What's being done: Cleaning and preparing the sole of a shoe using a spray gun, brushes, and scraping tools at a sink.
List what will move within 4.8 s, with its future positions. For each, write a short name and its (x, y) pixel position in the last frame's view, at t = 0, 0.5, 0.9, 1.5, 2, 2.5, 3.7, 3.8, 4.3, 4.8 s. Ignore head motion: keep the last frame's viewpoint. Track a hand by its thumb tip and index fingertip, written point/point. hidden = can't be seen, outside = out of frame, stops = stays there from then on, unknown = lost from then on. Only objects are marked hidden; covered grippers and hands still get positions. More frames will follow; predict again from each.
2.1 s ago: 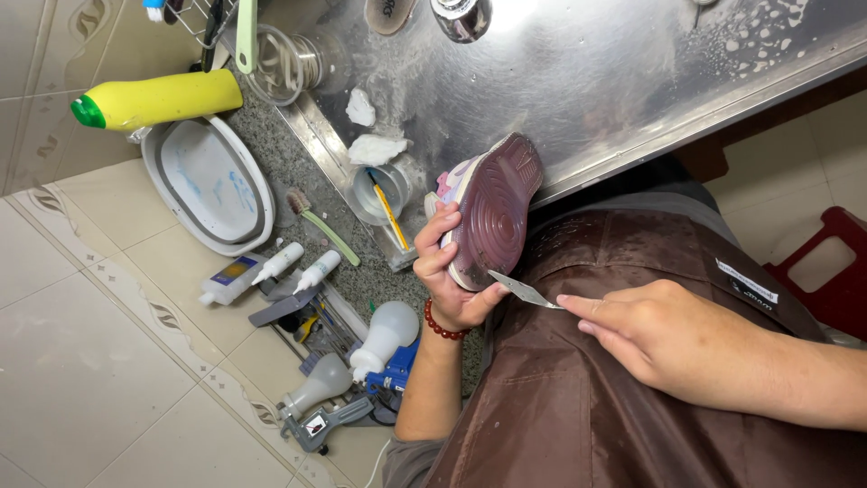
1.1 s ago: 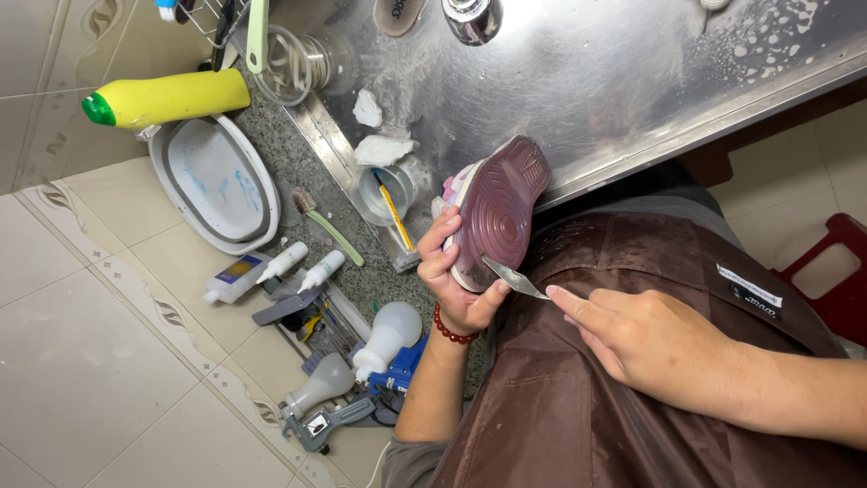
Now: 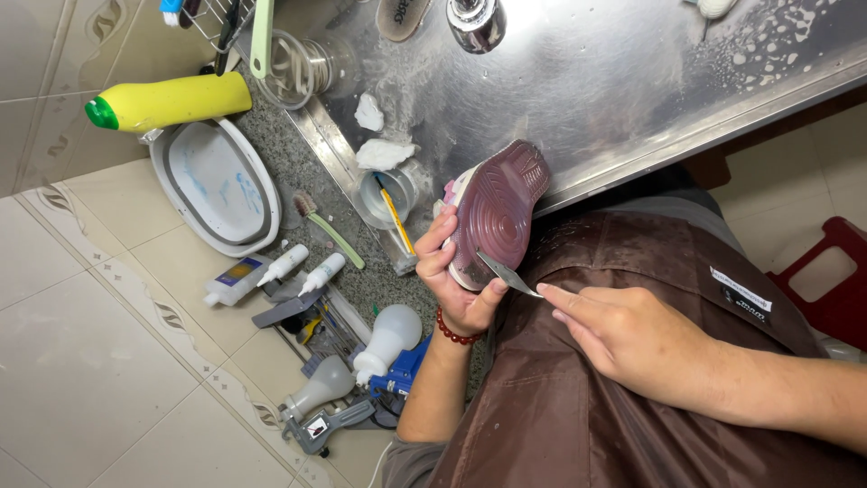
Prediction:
sneaker with a purple sole: (496, 214) (492, 210) (494, 206) (491, 206) (493, 205) (497, 208) (489, 198) (489, 197) (491, 200) (498, 206)
metal palette knife: (523, 285) (532, 265) (522, 270) (518, 272) (514, 274) (523, 268) (525, 243) (523, 253) (520, 263) (509, 250)
left hand: (508, 283)/(451, 243) (499, 284)/(439, 239) (494, 276)/(439, 230) (503, 270)/(442, 238) (501, 275)/(441, 236) (505, 285)/(442, 241) (456, 268)/(425, 225) (447, 259)/(422, 220) (440, 263)/(435, 224) (447, 266)/(440, 229)
right hand: (563, 327)/(539, 290) (574, 305)/(556, 269) (561, 307)/(541, 275) (570, 330)/(533, 275) (547, 309)/(531, 279) (560, 308)/(539, 271) (569, 279)/(546, 246) (568, 288)/(542, 254) (584, 315)/(539, 260) (544, 286)/(528, 256)

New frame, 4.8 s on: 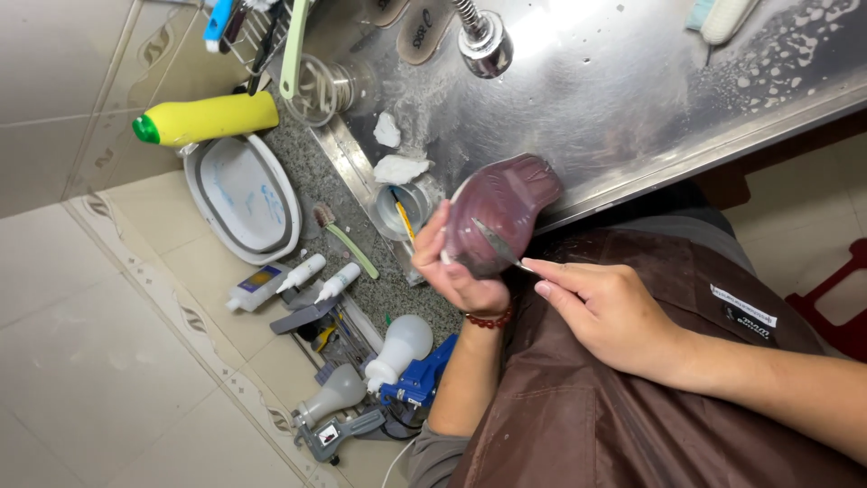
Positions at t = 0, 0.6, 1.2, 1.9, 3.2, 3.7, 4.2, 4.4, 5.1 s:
sneaker with a purple sole: (499, 211) (488, 203) (485, 203) (489, 201) (529, 199) (512, 198) stops
metal palette knife: (509, 255) (525, 265) (530, 247) (521, 252) (496, 229) (531, 239) (531, 240) (531, 250) (527, 241)
left hand: (449, 269)/(443, 234) (425, 253)/(424, 224) (425, 236)/(428, 203) (418, 229)/(429, 196) (448, 214)/(476, 169) (427, 208)/(443, 164) (423, 200)/(443, 159) (429, 200)/(450, 162) (429, 204)/(445, 162)
right hand: (544, 289)/(528, 261) (562, 293)/(546, 269) (582, 275)/(551, 242) (562, 278)/(541, 252) (539, 256)/(521, 235) (573, 263)/(553, 236) (574, 267)/(554, 236) (565, 270)/(547, 247) (557, 261)/(538, 240)

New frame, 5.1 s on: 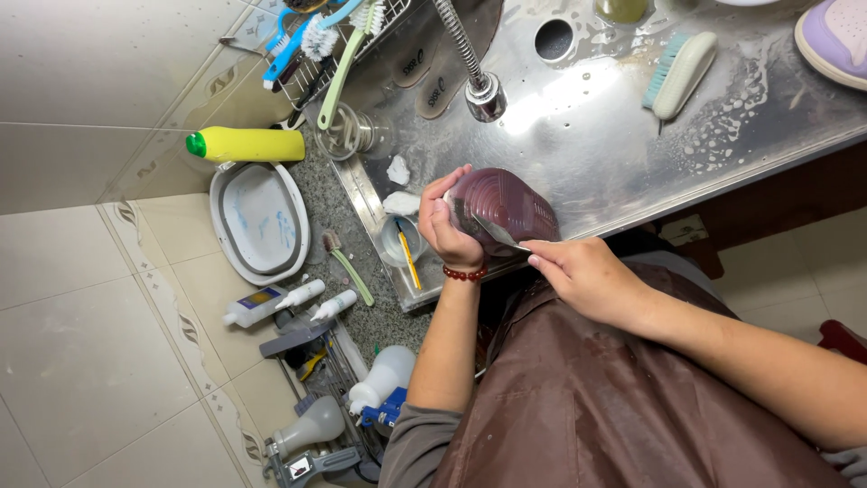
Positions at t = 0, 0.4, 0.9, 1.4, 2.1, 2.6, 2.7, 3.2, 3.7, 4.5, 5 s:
metal palette knife: (511, 243) (518, 225) (512, 243) (519, 245) (517, 246) (515, 249) (517, 248) (513, 250) (519, 225) (513, 203) (510, 199)
left hand: (439, 201)/(457, 174) (439, 199)/(457, 174) (438, 197)/(453, 163) (495, 243)/(456, 175) (490, 237)/(451, 182) (489, 239)/(449, 180) (492, 239)/(450, 179) (492, 237)/(451, 186) (487, 242)/(445, 187) (482, 240)/(442, 184) (488, 238)/(448, 179)
right hand: (533, 260)/(520, 245) (539, 245)/(529, 231) (538, 261)/(526, 247) (545, 261)/(530, 248) (540, 260)/(527, 251) (540, 263)/(525, 252) (544, 261)/(530, 251) (534, 265)/(524, 259) (551, 255)/(534, 230) (539, 235)/(525, 209) (543, 230)/(526, 202)

